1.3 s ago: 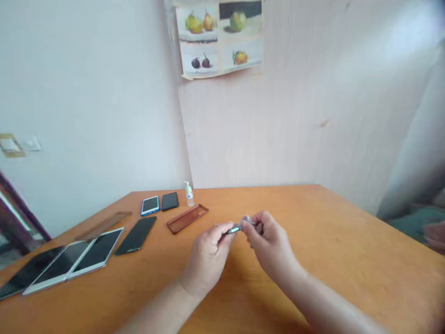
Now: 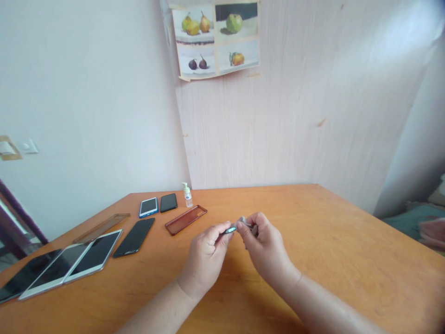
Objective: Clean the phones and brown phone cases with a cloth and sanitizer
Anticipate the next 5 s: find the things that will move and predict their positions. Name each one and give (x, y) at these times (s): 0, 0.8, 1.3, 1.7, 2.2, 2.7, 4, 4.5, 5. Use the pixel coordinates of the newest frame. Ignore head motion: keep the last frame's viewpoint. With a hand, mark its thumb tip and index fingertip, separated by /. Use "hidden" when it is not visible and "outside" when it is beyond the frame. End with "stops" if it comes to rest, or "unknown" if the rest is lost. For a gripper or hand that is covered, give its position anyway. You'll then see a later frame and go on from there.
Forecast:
teal smartphone: (234, 229) (234, 229) (230, 231) (233, 228) (228, 225) (226, 225) (228, 228) (222, 225) (215, 225)
small grey cleaning cloth: (245, 222) (247, 221) (240, 227) (245, 221) (254, 213) (251, 216) (248, 239) (242, 240) (242, 241)
left hand: (231, 235)/(234, 225) (232, 235)/(234, 225) (232, 235)/(237, 225) (230, 234)/(233, 224) (220, 223)/(223, 218) (217, 219)/(218, 215) (217, 220)/(216, 215) (232, 232)/(218, 211) (231, 233)/(212, 207)
right hand: (240, 224)/(246, 231) (242, 223)/(247, 230) (236, 228)/(241, 235) (242, 222)/(247, 229) (256, 212)/(255, 213) (251, 214)/(246, 216) (241, 226)/(239, 228) (238, 230)/(238, 235) (237, 230)/(238, 238)

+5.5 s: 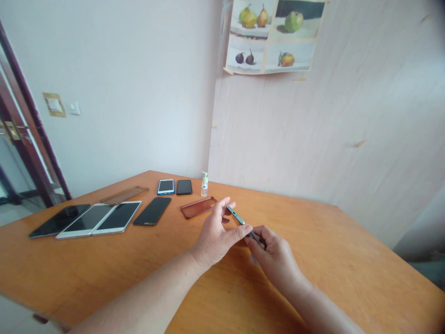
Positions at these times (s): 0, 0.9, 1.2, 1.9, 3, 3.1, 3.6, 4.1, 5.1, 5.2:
teal smartphone: (236, 219) (235, 215) (243, 226) (250, 243) (247, 239) stops
small grey cleaning cloth: (256, 241) (265, 237) (275, 240) (271, 244) (265, 246) (262, 255) (262, 259) (263, 250) (262, 252) (267, 249)
left hand: (248, 228)/(231, 200) (246, 231)/(233, 199) (247, 243)/(247, 209) (247, 258)/(262, 220) (247, 257)/(261, 221) (247, 257)/(258, 220) (253, 260)/(256, 218) (249, 255)/(258, 217) (246, 253)/(256, 217) (246, 254)/(260, 221)
right hand: (248, 238)/(247, 240) (262, 228)/(263, 234) (273, 224)/(270, 232) (261, 233)/(269, 238) (256, 243)/(265, 248) (251, 254)/(261, 256) (249, 261)/(258, 261) (252, 249)/(262, 252) (250, 251)/(261, 257) (255, 242)/(264, 249)

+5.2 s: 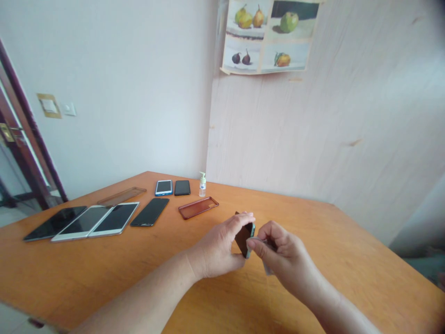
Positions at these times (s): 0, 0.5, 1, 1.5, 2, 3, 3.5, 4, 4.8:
teal smartphone: (243, 238) (244, 238) (243, 234) (244, 235) (243, 234) (243, 238) (246, 243) (248, 249) (245, 237)
small grey cleaning cloth: (264, 249) (265, 247) (262, 250) (262, 249) (261, 249) (264, 252) (267, 253) (264, 249) (262, 273)
left hand: (244, 254)/(257, 220) (243, 254)/(257, 221) (242, 252)/(254, 217) (242, 253)/(255, 218) (244, 252)/(254, 217) (244, 255)/(258, 221) (245, 257)/(261, 224) (246, 262)/(267, 232) (252, 259)/(256, 218)

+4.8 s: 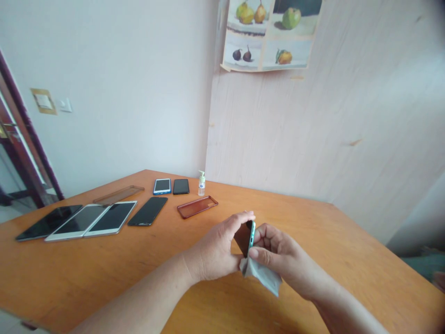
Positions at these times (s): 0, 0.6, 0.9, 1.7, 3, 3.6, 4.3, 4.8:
teal smartphone: (245, 238) (243, 236) (241, 234) (246, 251) (243, 236) (245, 250) (244, 236) (244, 237)
small grey cleaning cloth: (262, 275) (257, 250) (255, 246) (249, 243) (245, 251) (253, 237) (241, 259) (244, 254)
left hand: (251, 260)/(256, 218) (249, 256)/(254, 216) (252, 255)/(253, 213) (247, 261)/(262, 226) (249, 261)/(261, 225) (247, 260)/(264, 227) (251, 266)/(257, 223) (250, 263)/(259, 224)
right hand: (253, 249)/(256, 249) (263, 231)/(260, 231) (263, 237)/(265, 231) (255, 237)/(264, 247) (249, 249)/(259, 258) (256, 237)/(265, 250) (244, 260)/(253, 263) (249, 253)/(258, 260)

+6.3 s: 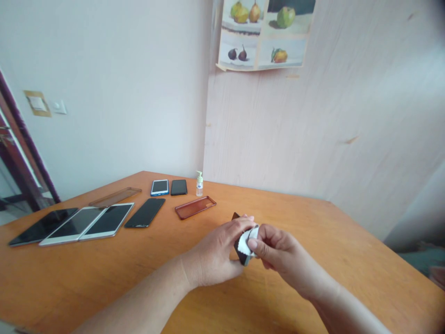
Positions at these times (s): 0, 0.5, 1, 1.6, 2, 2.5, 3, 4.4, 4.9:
teal smartphone: (241, 249) (240, 246) (243, 240) (239, 232) (238, 231) (243, 243) (243, 244) (241, 245) (239, 243)
small grey cleaning cloth: (247, 241) (249, 240) (259, 233) (243, 244) (241, 245) (251, 235) (253, 240) (254, 246) (251, 247)
left hand: (245, 261)/(261, 225) (243, 260)/(260, 226) (242, 258)/(257, 221) (239, 252)/(250, 215) (240, 252)/(250, 213) (243, 261)/(259, 221) (244, 261)/(259, 224) (243, 264)/(260, 226) (248, 262)/(260, 225)
right hand: (252, 242)/(260, 253) (253, 240)/(262, 251) (259, 231)/(265, 243) (251, 250)/(247, 250) (248, 247)/(250, 251) (255, 236)/(261, 241) stops

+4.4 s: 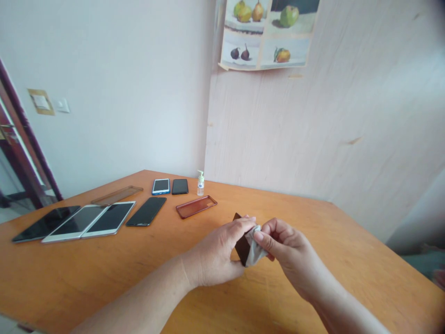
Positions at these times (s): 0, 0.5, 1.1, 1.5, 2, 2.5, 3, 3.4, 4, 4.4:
teal smartphone: (242, 245) (240, 243) (244, 237) (242, 226) (250, 239) (247, 242) (245, 243) (245, 244) (242, 245) (237, 246)
small grey cleaning cloth: (254, 246) (251, 247) (262, 231) (271, 222) (269, 231) (261, 238) (257, 241) (262, 236) (256, 234) (238, 232)
left hand: (243, 264)/(260, 226) (249, 262)/(261, 225) (247, 259)/(253, 214) (247, 242)/(237, 208) (239, 250)/(233, 227) (239, 260)/(231, 239) (240, 261)/(228, 245) (230, 263)/(231, 241) (231, 263)/(233, 237) (232, 262)/(233, 234)
right hand: (257, 233)/(264, 242) (256, 235)/(262, 244) (271, 219)/(275, 230) (278, 217)/(281, 216) (276, 225)/(275, 223) (269, 233)/(267, 232) (267, 237)/(261, 241) (266, 237)/(259, 237) (256, 246)/(252, 234) (244, 252)/(234, 237)

